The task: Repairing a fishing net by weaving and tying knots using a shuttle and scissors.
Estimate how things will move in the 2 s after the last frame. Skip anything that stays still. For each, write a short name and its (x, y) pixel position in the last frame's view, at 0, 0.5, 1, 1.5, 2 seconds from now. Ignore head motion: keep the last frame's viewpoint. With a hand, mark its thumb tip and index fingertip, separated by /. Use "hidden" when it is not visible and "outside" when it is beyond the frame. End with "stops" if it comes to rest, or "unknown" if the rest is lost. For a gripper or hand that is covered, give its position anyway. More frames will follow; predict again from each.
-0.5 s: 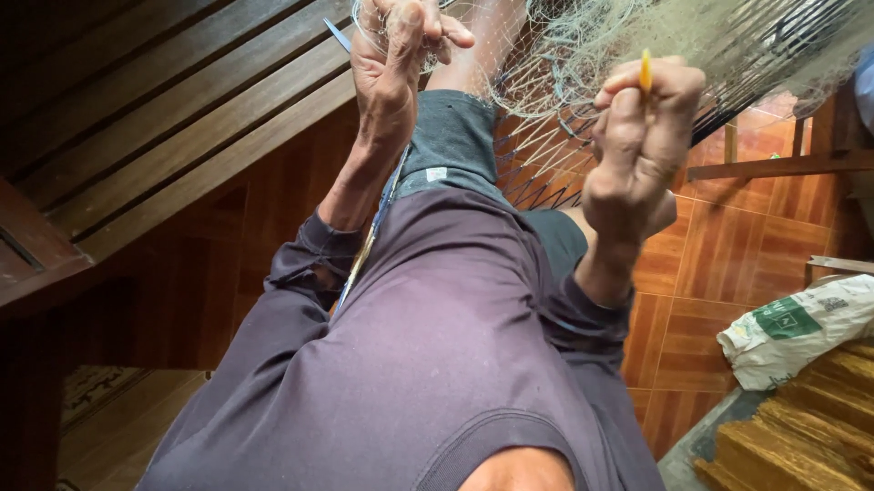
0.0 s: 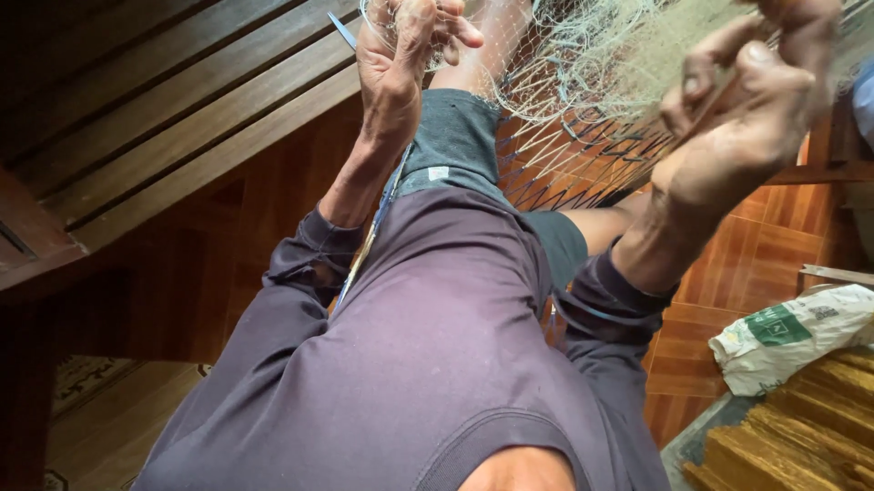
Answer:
yellow netting shuttle: (717, 95) (699, 78) (531, 59) (533, 28) (519, 43)
pale green fishing net: (615, 49) (604, 62) (646, 54) (685, 48) (690, 53)
metal scissors: (347, 34) (355, 36) (358, 33) (362, 35) (366, 38)
left hand: (426, 12)/(453, 14) (427, 15)/(439, 33) (427, 12)/(438, 35) (437, 7)/(437, 32) (443, 12)/(443, 39)
right hand: (756, 48)/outside (774, 33)/outside (550, 75)/(541, 62) (550, 32)/(545, 30) (533, 44)/(521, 40)

